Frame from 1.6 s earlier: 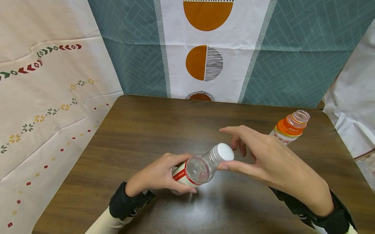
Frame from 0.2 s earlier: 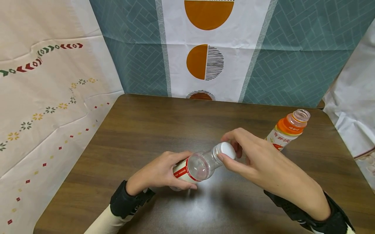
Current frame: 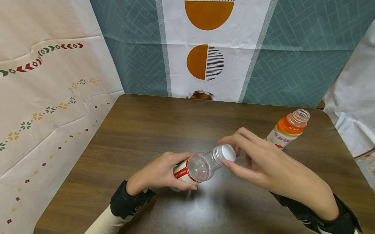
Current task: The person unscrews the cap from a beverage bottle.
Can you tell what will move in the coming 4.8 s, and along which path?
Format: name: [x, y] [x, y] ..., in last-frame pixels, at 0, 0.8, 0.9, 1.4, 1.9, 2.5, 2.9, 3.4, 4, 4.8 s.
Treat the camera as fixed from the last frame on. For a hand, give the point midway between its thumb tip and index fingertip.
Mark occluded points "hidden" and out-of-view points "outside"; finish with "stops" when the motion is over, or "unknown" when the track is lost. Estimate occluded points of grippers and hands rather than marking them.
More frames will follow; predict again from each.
white bottle cap: [226, 153] [250, 143] [259, 141] [301, 149] [322, 158] [318, 161] [316, 164] [314, 168] stops
right hand: [221, 157] [245, 151] [255, 151] [297, 154] [315, 161] [311, 161] [310, 164] [309, 169] [313, 167] [310, 160]

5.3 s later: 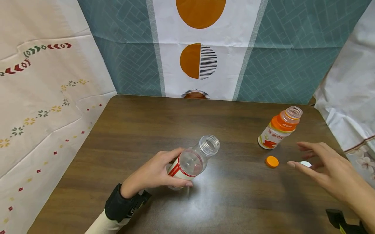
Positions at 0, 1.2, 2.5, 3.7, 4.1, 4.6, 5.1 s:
clear plastic bottle with red and white label: [190, 163] [192, 162] [194, 156] [242, 150] [272, 153] [305, 150] [324, 146]
left hand: [190, 172] [192, 171] [195, 165] [193, 158] [193, 157] [193, 156] [190, 154]
right hand: [293, 155] [230, 153] [195, 156] [242, 150] [272, 153] [306, 149] [326, 143]

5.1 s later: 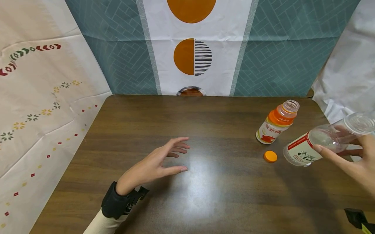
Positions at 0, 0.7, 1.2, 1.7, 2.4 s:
clear plastic bottle with red and white label: [321, 141] [321, 128] [314, 121] [309, 123] [310, 124]
right hand: [323, 137] [326, 124] [317, 118] [311, 120] [312, 125]

